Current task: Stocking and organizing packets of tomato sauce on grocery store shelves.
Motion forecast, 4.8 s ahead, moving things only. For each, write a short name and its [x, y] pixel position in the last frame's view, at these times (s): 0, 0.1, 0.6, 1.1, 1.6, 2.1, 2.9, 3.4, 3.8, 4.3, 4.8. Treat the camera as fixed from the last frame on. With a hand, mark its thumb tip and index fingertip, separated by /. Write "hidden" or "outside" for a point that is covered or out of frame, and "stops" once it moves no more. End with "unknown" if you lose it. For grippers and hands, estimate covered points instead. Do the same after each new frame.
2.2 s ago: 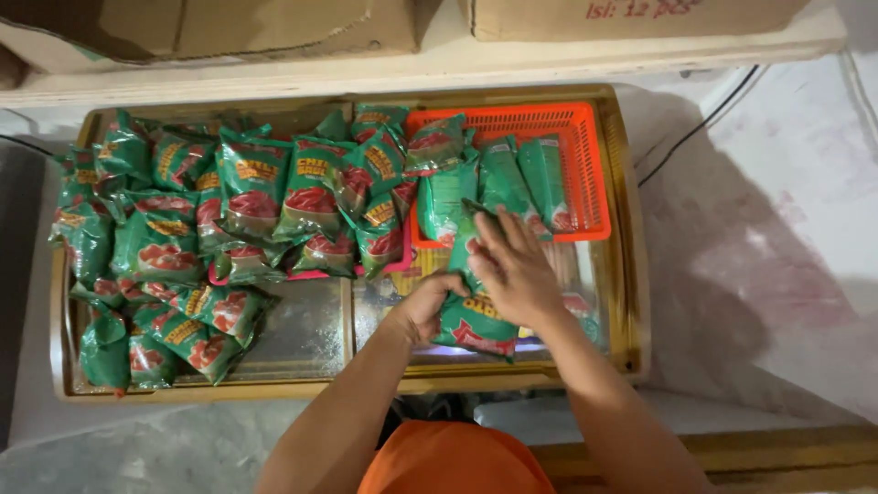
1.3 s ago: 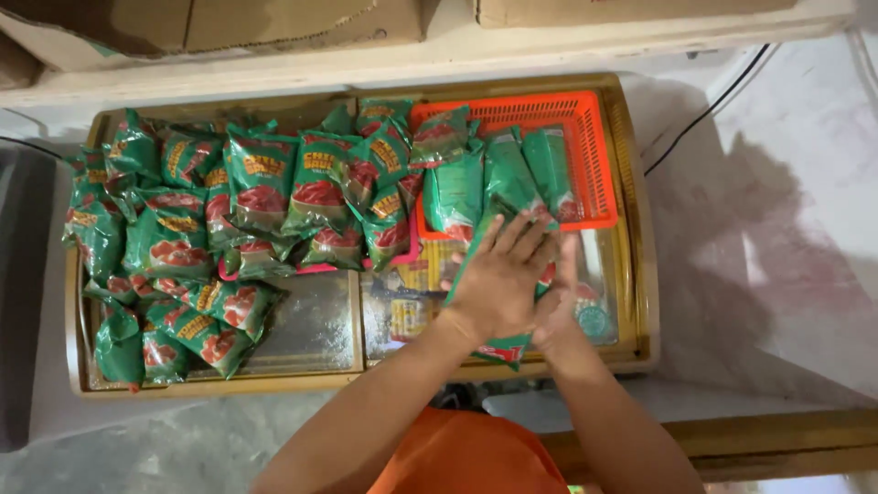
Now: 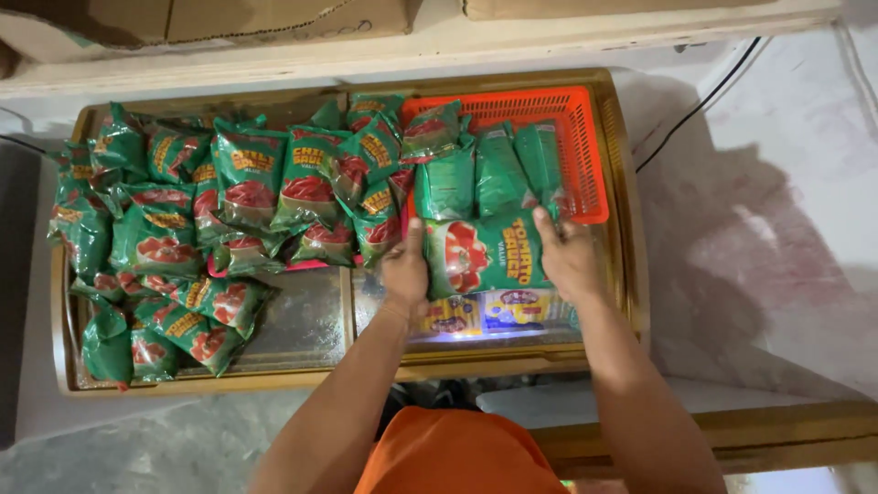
green tomato sauce packet: [486, 255] [489, 259] [462, 282] [449, 274] [465, 258] [472, 243] [493, 259] [509, 287] [510, 265] [526, 286] [525, 277]
left hand: [420, 224]/[425, 250] [399, 226]/[426, 238] [422, 227]/[477, 223] [397, 223]/[469, 212] [400, 228]/[468, 220] [406, 211]/[480, 195] [579, 299]/[552, 225] [516, 199]/[486, 149] [616, 428]/[634, 363] [534, 228]/[528, 177] [569, 331]/[564, 265]
right hand: [537, 216]/[534, 225] [551, 204]/[544, 214] [454, 226]/[502, 182] [460, 236]/[503, 179] [390, 322]/[439, 244] [470, 222]/[525, 183] [576, 260]/[524, 216] [570, 240]/[483, 224] [574, 221]/[488, 203] [583, 238]/[514, 217] [586, 303]/[569, 234]

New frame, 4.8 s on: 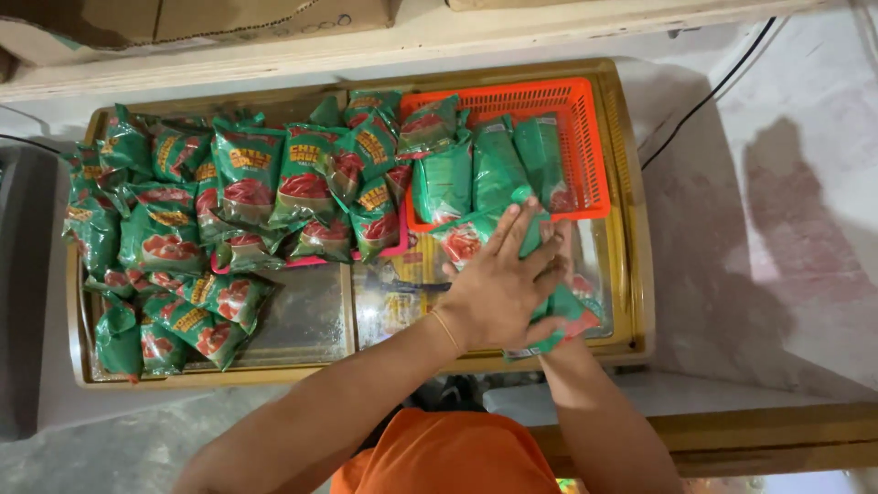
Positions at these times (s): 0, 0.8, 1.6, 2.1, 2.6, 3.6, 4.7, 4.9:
green tomato sauce packet: [516, 274] [527, 284] [514, 279] [464, 256] [480, 251] [551, 168] outside outside
left hand: [559, 329]/[555, 262] [542, 263]/[541, 208] [453, 186]/[441, 152] [429, 207]/[480, 208] [428, 206]/[493, 209] [547, 196]/[536, 148] outside outside
right hand: [580, 301]/[561, 229] [555, 224]/[484, 200] [571, 223]/[484, 205] [474, 228]/[483, 189] [507, 186]/[489, 191] outside outside outside

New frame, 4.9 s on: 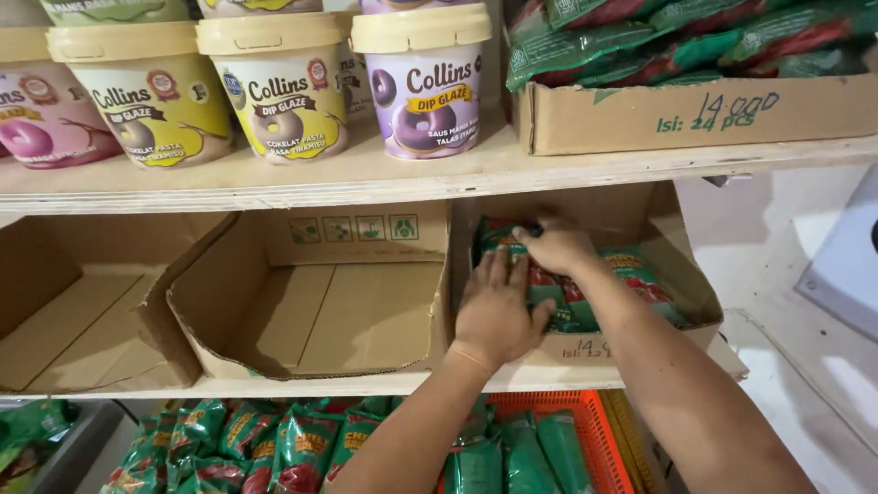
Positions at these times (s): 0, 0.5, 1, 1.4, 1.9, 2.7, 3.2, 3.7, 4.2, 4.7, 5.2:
green tomato sauce packet: [524, 460] [524, 460] [524, 460] [524, 460] [518, 454] [514, 487] outside outside outside outside outside
left hand: [550, 305]/[517, 254] [571, 334]/[511, 263] [512, 426]/[509, 376] outside outside [495, 479]/[529, 488] [437, 485]/[487, 483] outside outside outside outside
right hand: [516, 230]/[545, 218] [498, 243]/[498, 223] [522, 338]/[520, 316] outside/[510, 442] outside/[513, 492] outside outside outside outside/[510, 488] outside outside/[518, 482]

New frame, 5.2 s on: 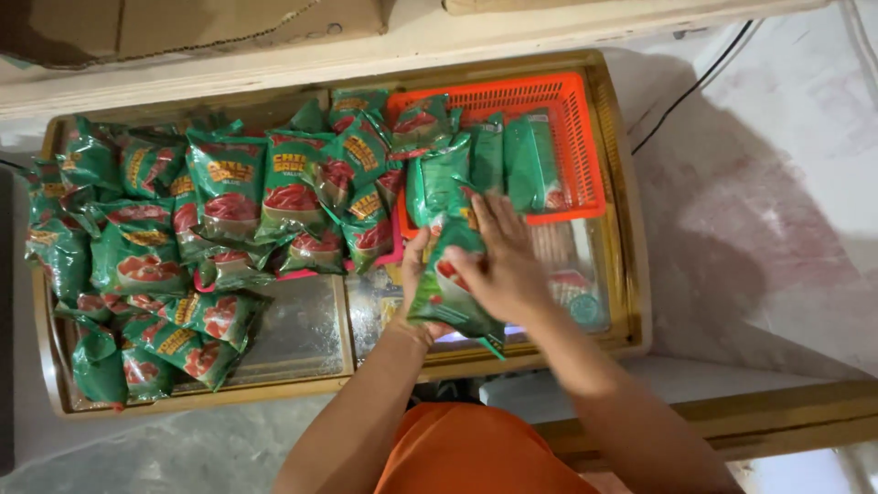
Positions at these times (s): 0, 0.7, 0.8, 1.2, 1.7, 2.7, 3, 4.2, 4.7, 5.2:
green tomato sauce packet: [460, 274] [448, 279] [455, 262] [452, 281] [462, 286] [521, 266] [503, 272] [520, 271] [535, 297] [498, 273]
left hand: [423, 227]/[471, 230] [411, 228]/[467, 217] [399, 237]/[459, 215] [415, 233]/[469, 243] [408, 238]/[462, 221] [575, 293]/[513, 221] [589, 317]/[576, 249] [599, 387]/[642, 343] [525, 219]/[503, 167] [599, 393]/[614, 334]
right hand: [452, 250]/[483, 194] [417, 252]/[474, 188] [376, 305]/[413, 222] [428, 271]/[434, 208] [414, 280]/[459, 206] [582, 274]/[522, 210] [573, 248]/[505, 202] [578, 304]/[569, 220] [517, 285]/[531, 215] [513, 268]/[509, 215]

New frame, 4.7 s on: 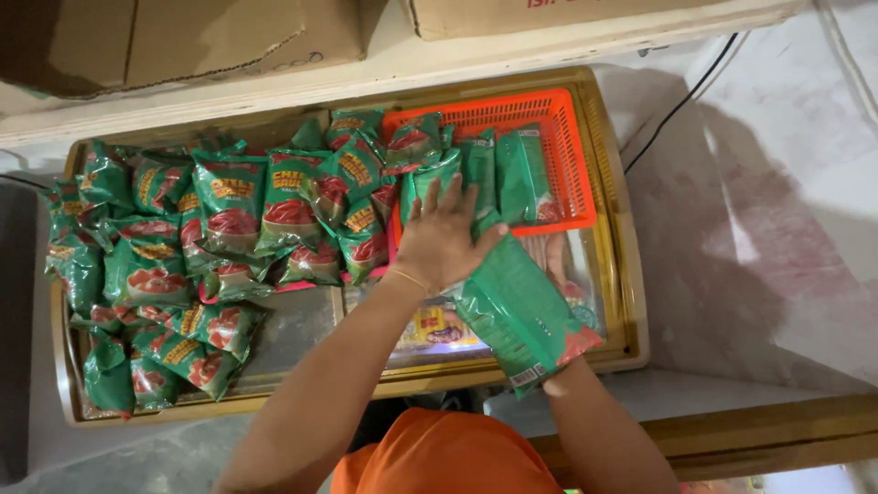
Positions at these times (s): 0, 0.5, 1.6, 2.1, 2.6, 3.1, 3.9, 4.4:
green tomato sauce packet: [519, 309] [486, 288] [481, 265] [497, 252] [506, 262] [591, 175] outside outside
left hand: [505, 233]/[484, 186] [586, 404]/[600, 344] [450, 214]/[482, 206] [474, 220]/[474, 217] [480, 210]/[499, 207] [571, 80]/[573, 69] outside outside
right hand: [499, 296]/[514, 230] [498, 281]/[496, 232] [450, 254]/[480, 199] [513, 257]/[501, 262] [521, 280]/[510, 266] [652, 223]/[612, 193] outside outside

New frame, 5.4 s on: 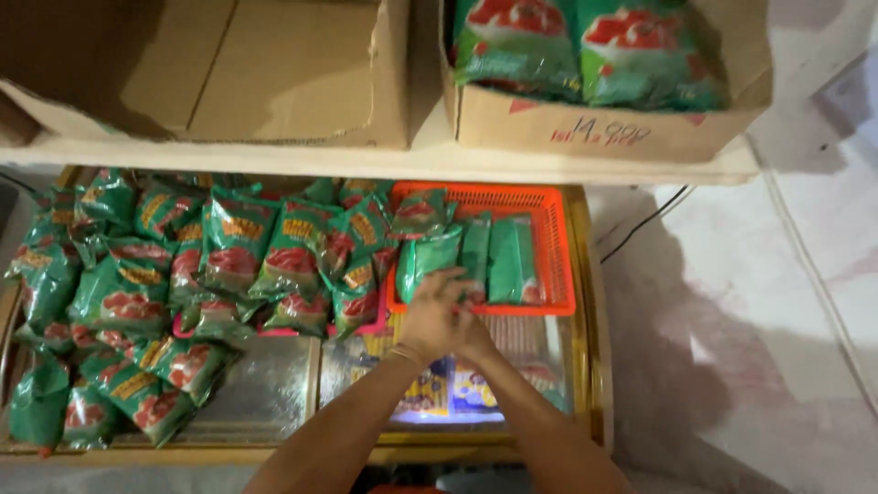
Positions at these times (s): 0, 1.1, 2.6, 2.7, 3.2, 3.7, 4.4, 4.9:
green tomato sauce packet: [429, 263] [435, 326] [464, 348] [457, 353] [454, 328] [507, 358] [519, 380] [476, 366]
left hand: [470, 311]/[476, 286] [418, 311]/[444, 306] [419, 306]/[470, 331] [429, 310]/[478, 331] [405, 311]/[445, 305] [490, 331]/[495, 319] [534, 371]/[527, 314] [528, 417]/[533, 367]
right hand: [437, 325]/[440, 307] [447, 315]/[464, 297] [512, 289]/[486, 288] [497, 293]/[480, 292] [400, 353]/[425, 302] [531, 303]/[485, 288] [561, 394]/[555, 322] [495, 333]/[442, 309]

